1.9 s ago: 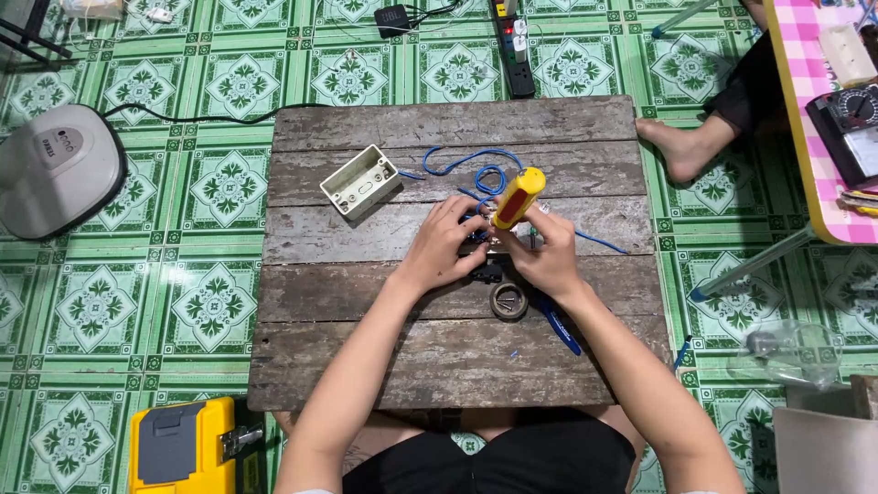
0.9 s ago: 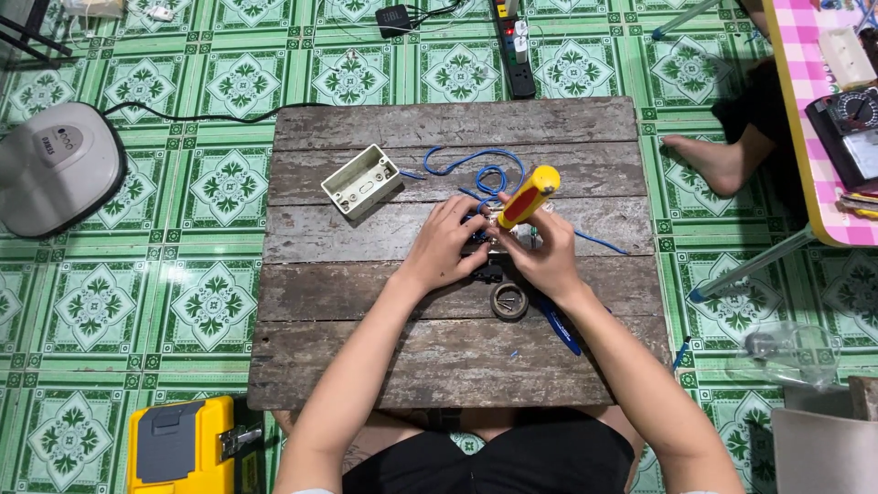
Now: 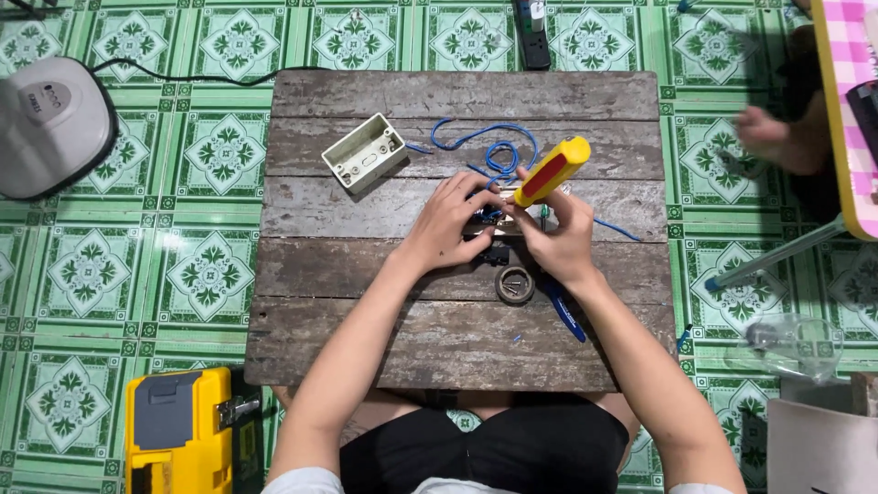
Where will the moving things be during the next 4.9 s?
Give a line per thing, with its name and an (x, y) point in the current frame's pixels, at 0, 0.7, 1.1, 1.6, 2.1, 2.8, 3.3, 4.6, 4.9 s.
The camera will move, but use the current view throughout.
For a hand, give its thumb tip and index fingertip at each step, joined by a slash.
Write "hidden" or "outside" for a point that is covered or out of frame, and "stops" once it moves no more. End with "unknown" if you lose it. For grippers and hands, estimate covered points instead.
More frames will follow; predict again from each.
yellow and red screwdriver: (543, 178) (540, 181) (537, 183) (541, 178) (540, 181) (586, 180) (649, 157) (653, 156) (649, 149)
left hand: (493, 230)/(497, 209) (495, 225)/(494, 211) (495, 226)/(497, 208) (493, 228)/(498, 208) (491, 227)/(492, 213) (499, 223)/(492, 212) (496, 217)/(494, 210) (500, 290)/(492, 283) (506, 268)/(503, 261)
right hand: (505, 202)/(510, 193) (506, 206)/(511, 180) (506, 205)/(511, 178) (502, 204)/(512, 182) (504, 206)/(513, 192) (528, 197)/(540, 181) (574, 165)/(610, 135) (581, 168)/(614, 140) (574, 170)/(612, 132)

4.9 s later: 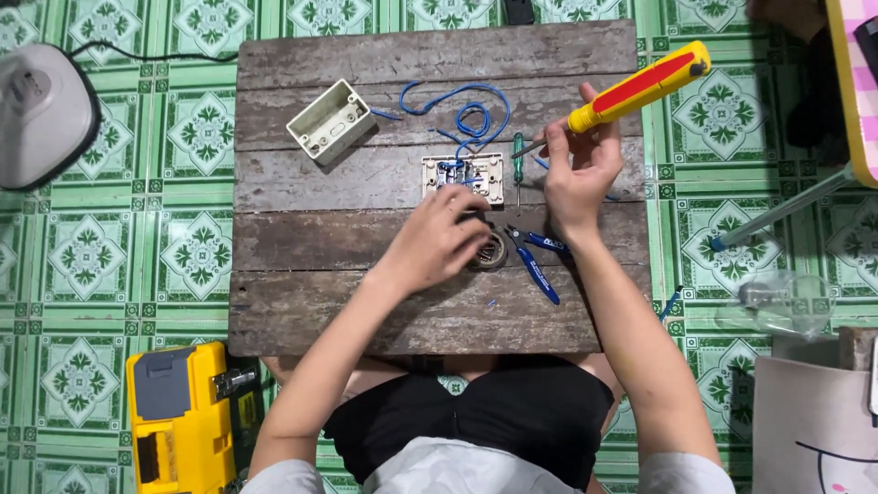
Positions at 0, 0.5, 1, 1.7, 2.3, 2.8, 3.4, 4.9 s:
yellow and red screwdriver: (617, 99) (510, 110) (536, 81) (517, 76) (520, 114) (511, 92) stops
small green screwdriver: (519, 167) (519, 167) (519, 167) (519, 167) (519, 167) (523, 157) (527, 144) (648, 124)
white socket faceplate with blue wires: (462, 180) (466, 187) (470, 187) (467, 184) (465, 183) (464, 182) (465, 181) (451, 140)
left hand: (485, 234)/(483, 227) (465, 204)/(470, 157) (468, 204)/(470, 145) (463, 201)/(469, 144) (460, 203)/(469, 147) (465, 200)/(467, 147) (461, 203)/(458, 141) (446, 167)/(436, 123)
right hand: (548, 129)/(584, 85) (494, 162)/(522, 132) (511, 143)/(541, 123) (535, 139)/(548, 108) (546, 149)/(561, 128) (507, 156)/(511, 146) (561, 134)/(558, 121) (666, 105)/(658, 92)

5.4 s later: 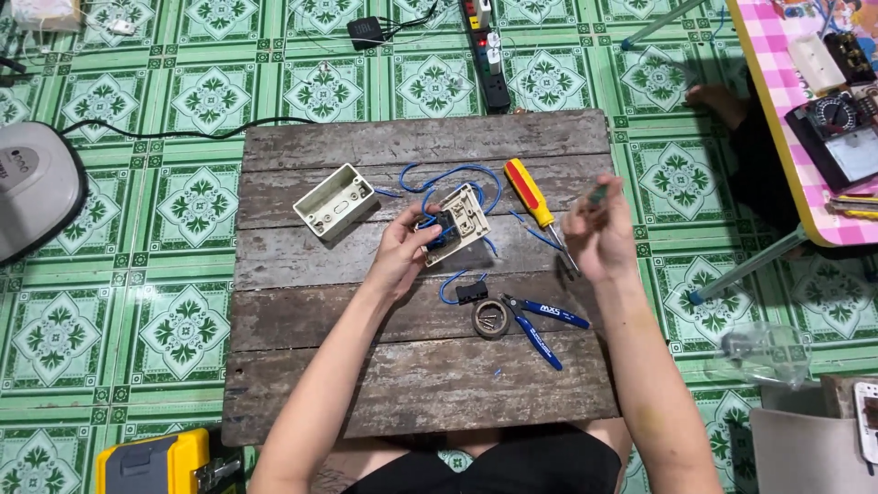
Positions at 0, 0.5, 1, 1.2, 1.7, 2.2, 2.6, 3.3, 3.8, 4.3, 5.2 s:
small green screwdriver: (595, 199) (531, 203) (515, 216) (512, 216) (513, 214) (511, 218) (510, 218) (508, 219) (499, 226) stops
white socket faceplate with blue wires: (454, 224) (457, 232) (462, 241) (464, 242) stops
left hand: (442, 230)/(440, 208) (450, 240)/(448, 216) (460, 248)/(458, 224) (461, 249)/(460, 225) (463, 251)/(460, 228) stops
right hand: (624, 182)/(604, 180) (544, 197)/(547, 183) (522, 211)/(532, 186) (518, 215)/(529, 190) (520, 214)/(532, 190) (511, 217)/(524, 204) (520, 212)/(523, 204) (517, 214)/(521, 203) (515, 218)/(522, 212) (514, 217)/(522, 212) (518, 222)/(516, 200)

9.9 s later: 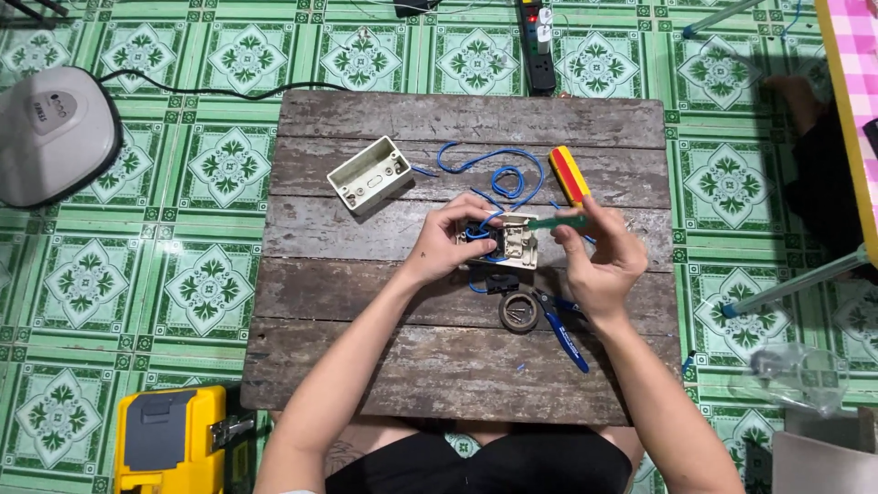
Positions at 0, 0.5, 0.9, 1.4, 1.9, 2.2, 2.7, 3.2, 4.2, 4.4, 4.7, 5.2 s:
right hand: (557, 224)/(581, 195) (555, 222)/(572, 200) (553, 227)/(564, 206) (560, 229)/(579, 213) (558, 226)/(576, 213) (556, 224)/(576, 211) (548, 227)/(567, 209) (551, 223)/(574, 200) (546, 223)/(563, 199) (548, 224)/(566, 199) (546, 226)/(565, 206) (575, 215)/(593, 190)

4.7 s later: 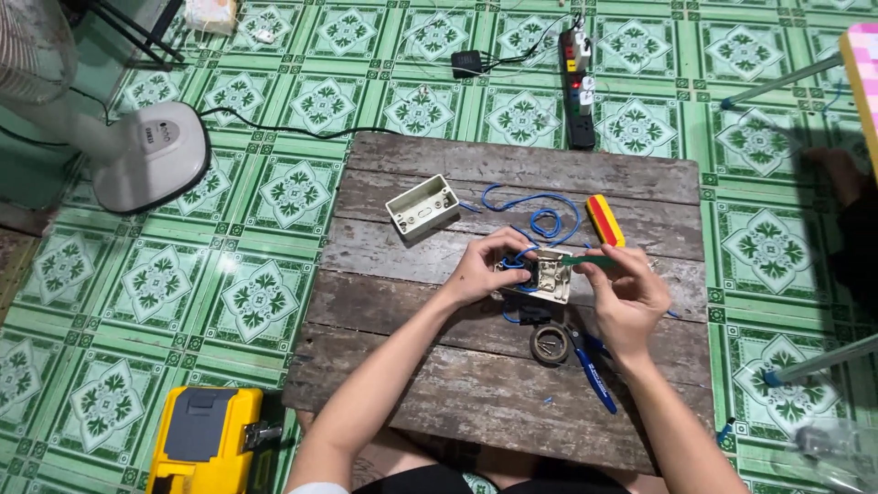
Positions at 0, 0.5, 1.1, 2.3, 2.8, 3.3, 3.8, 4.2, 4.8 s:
small green screwdriver: (579, 261) (601, 259) (601, 269) (578, 268) stops
white socket faceplate with blue wires: (538, 274) (538, 273) (532, 258) (528, 251) stops
left hand: (530, 278)/(531, 257) (531, 277)/(532, 257) (528, 265)/(529, 241) (525, 260)/(524, 237) stops
right hand: (586, 263)/(606, 245) (616, 254)/(635, 233) (591, 266)/(599, 250) (581, 263)/(613, 255) (580, 268)/(604, 260) (576, 267)/(600, 263) (575, 269)/(593, 262) (579, 264)/(601, 255) (574, 269)/(606, 247)

